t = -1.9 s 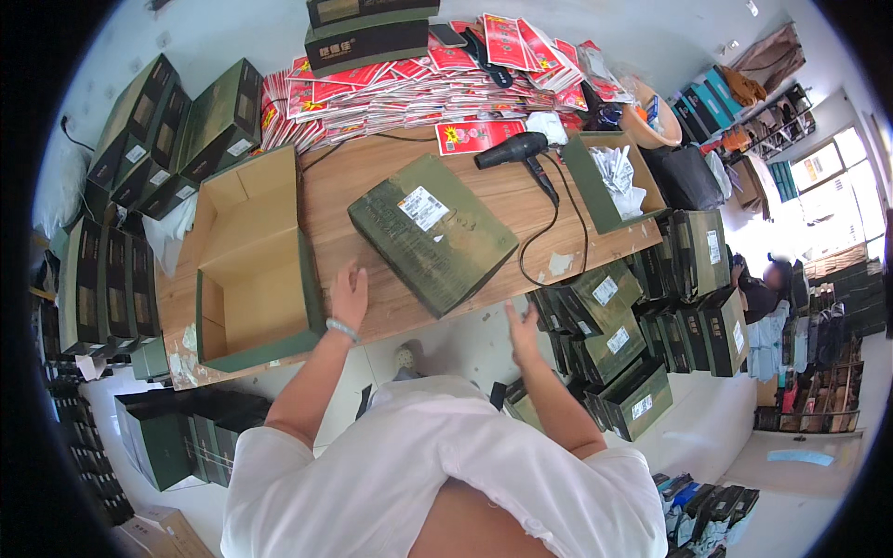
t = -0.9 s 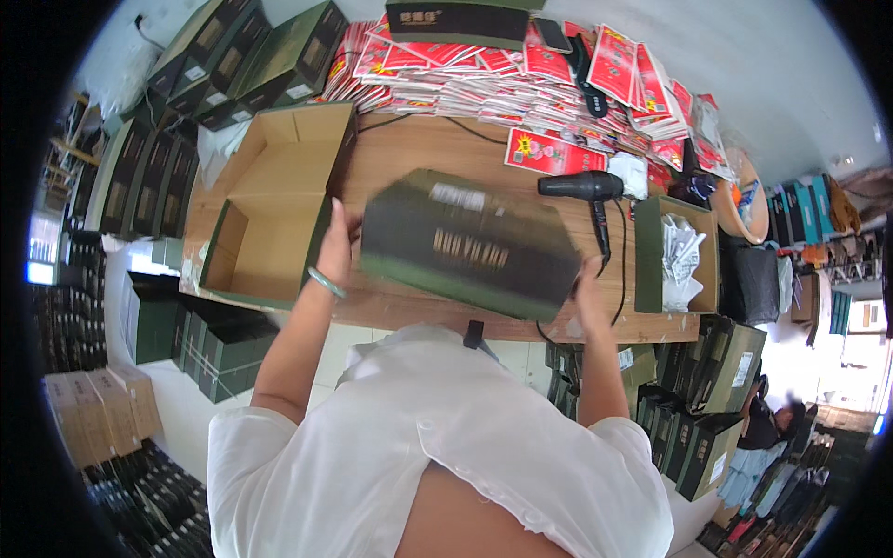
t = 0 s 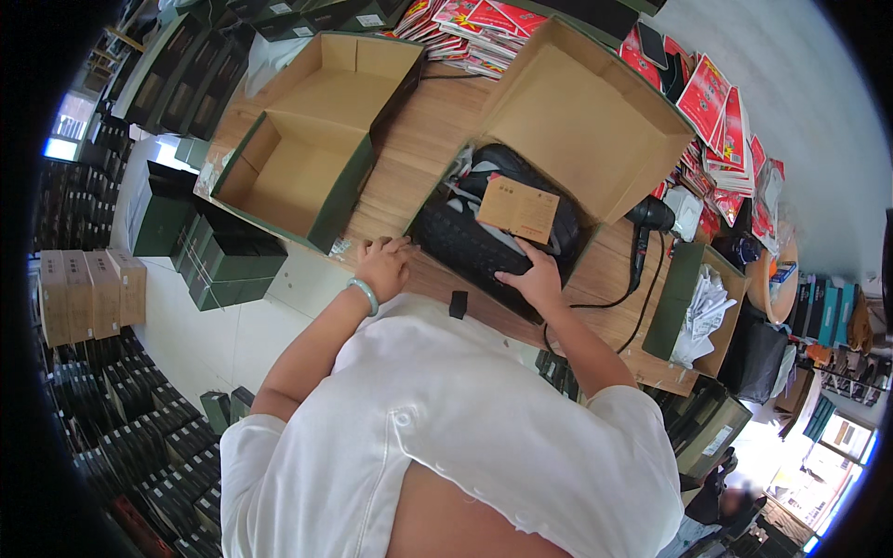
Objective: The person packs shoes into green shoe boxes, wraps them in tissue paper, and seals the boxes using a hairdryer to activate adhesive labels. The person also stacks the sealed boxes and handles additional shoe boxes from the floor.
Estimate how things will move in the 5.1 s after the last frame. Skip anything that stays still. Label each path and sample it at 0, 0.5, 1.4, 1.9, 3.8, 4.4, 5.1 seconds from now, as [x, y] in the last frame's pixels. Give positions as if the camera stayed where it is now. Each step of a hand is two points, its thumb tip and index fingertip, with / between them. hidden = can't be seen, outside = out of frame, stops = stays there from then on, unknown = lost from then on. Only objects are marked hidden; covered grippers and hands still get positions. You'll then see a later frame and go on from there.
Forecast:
green shoe box with hinged lid: [314, 139] [314, 139] [314, 139] [314, 139] [314, 139] [314, 139] [275, 125]
patterned tissue paper: hidden [473, 246] [299, 85] [293, 98] [358, 128] [365, 125] [352, 139]
black and grey sneaker: [472, 248] [541, 209] [511, 200] [476, 244] stops
left hand: [404, 270]/[415, 249] [442, 225]/[434, 210] [83, 179]/[81, 145] [191, 200]/[203, 170] [270, 185]/[282, 175] [271, 187]/[281, 180] [257, 186]/[256, 197]
right hand: [500, 278]/[520, 239] [559, 258]/[579, 231] [525, 261]/[566, 227] [431, 184]/[452, 161] [496, 213]/[481, 210] [485, 194]/[486, 186] [345, 93]/[338, 87]

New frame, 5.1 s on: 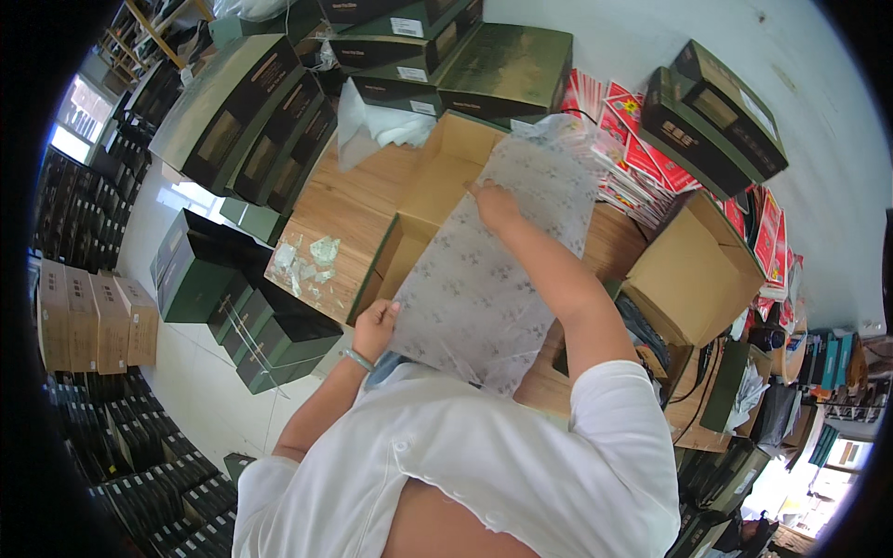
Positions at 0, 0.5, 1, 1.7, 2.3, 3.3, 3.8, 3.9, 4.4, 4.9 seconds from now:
green shoe box with hinged lid: [426, 237] [453, 237] [461, 245] [470, 248] [466, 247] [479, 247] [483, 248] [484, 252] [486, 250] [478, 251]
patterned tissue paper: [495, 258] [462, 259] [470, 251] [466, 257] [462, 250] [485, 250] stops
black and grey sneaker: [623, 376] [623, 376] [623, 376] [623, 376] [623, 376] [616, 366] [617, 356] [632, 347] [566, 321] [422, 289]
left hand: [397, 305]/[393, 316] [375, 316]/[371, 319] [380, 315]/[372, 315] [394, 308]/[411, 279] [399, 315]/[423, 279] [379, 293]/[382, 275] [384, 294]/[387, 277] [386, 295]/[390, 279] [395, 298]/[398, 279] [391, 298]/[372, 270]
right hand: [486, 202]/[474, 191] [438, 190]/[435, 182] [415, 279]/[412, 246] [452, 313]/[452, 275] [447, 339]/[464, 291] [597, 392]/[625, 358] [606, 383]/[644, 351] [618, 379]/[667, 357] [546, 376]/[636, 323] [449, 338]/[457, 265]

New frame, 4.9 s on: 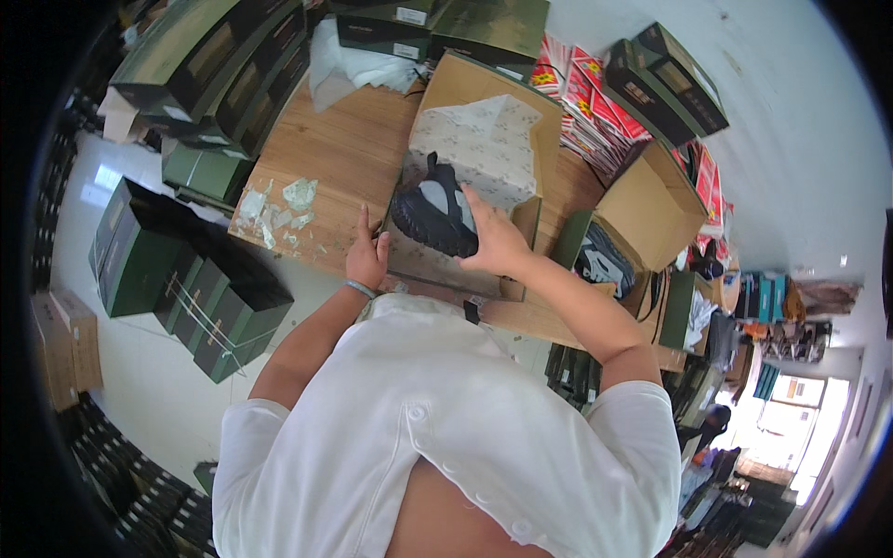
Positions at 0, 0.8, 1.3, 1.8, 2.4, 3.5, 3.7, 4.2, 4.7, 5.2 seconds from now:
black and grey sneaker: [437, 212] [440, 261] [466, 267] [475, 269] [516, 287] stops
black and grey sneaker with tag: [604, 261] [604, 261] [604, 261] [591, 251] [664, 220] [542, 212] [545, 212] [586, 204] [544, 169] [576, 166]
brown cardboard tag: [622, 279] [622, 279] [622, 279] [622, 279] [586, 232] [504, 162] [505, 163] [535, 216] [553, 265] [493, 256]
left hand: [385, 234]/[361, 207] [375, 231]/[367, 219] [411, 274]/[409, 240] [415, 275]/[412, 238] [480, 259]/[468, 213] [488, 202]/[480, 177] [490, 214]/[481, 180] [474, 207]/[494, 193] [495, 283]/[523, 279] [463, 233]/[467, 225]
right hand: [462, 262]/[468, 188] [424, 276]/[425, 225] [550, 242]/[563, 223] [593, 278]/[617, 251] [635, 246]/[648, 226] [547, 241]/[529, 205] [549, 252]/[520, 211] [510, 255]/[513, 231] [528, 212]/[510, 197] [547, 202]/[544, 178]

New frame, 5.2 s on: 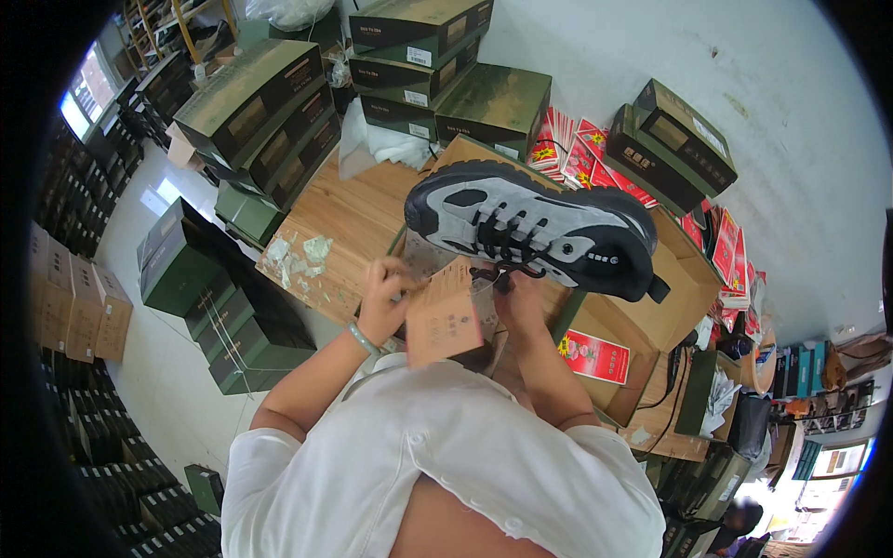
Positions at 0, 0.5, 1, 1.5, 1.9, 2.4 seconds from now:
black and grey sneaker with tag: [533, 230] [548, 240] [532, 223] [490, 288] [487, 331] [486, 341]
brown cardboard tag: [444, 314] [447, 293] [451, 275] [377, 308] [395, 349] hidden
left hand: [420, 290]/[422, 283] [438, 312]/[438, 290] [435, 276]/[431, 253] [338, 227]/[375, 198] [386, 297]/[411, 272] [456, 346]/[472, 309]
right hand: [507, 267]/[508, 245] [496, 270]/[497, 262] [518, 276]/[507, 245] [517, 279]/[485, 260] [604, 288]/[535, 287] [513, 388]/[531, 337]

